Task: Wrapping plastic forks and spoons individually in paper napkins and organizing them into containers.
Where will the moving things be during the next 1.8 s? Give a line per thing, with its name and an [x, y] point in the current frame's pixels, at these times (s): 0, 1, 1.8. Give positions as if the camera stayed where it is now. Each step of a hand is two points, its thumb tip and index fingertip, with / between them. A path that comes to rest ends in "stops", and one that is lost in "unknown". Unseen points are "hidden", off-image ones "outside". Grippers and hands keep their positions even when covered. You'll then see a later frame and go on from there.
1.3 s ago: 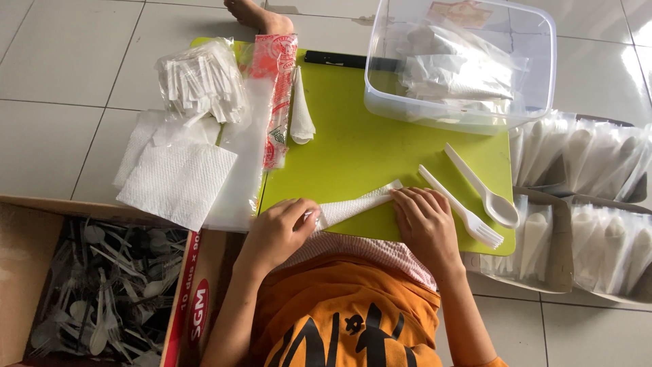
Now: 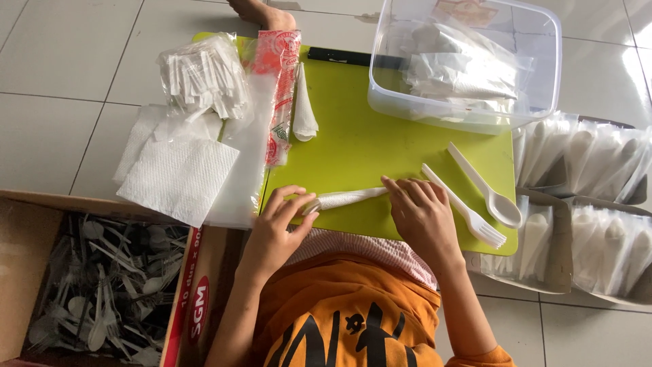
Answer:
napkin-wrapped plastic cutlery: [345, 199] [355, 200] [324, 101]
left hand: [314, 215]/[315, 196] [343, 243]/[349, 239] [344, 134]/[341, 135]
right hand: [392, 196]/[385, 181] [387, 194]/[377, 155] [384, 197]/[385, 159]

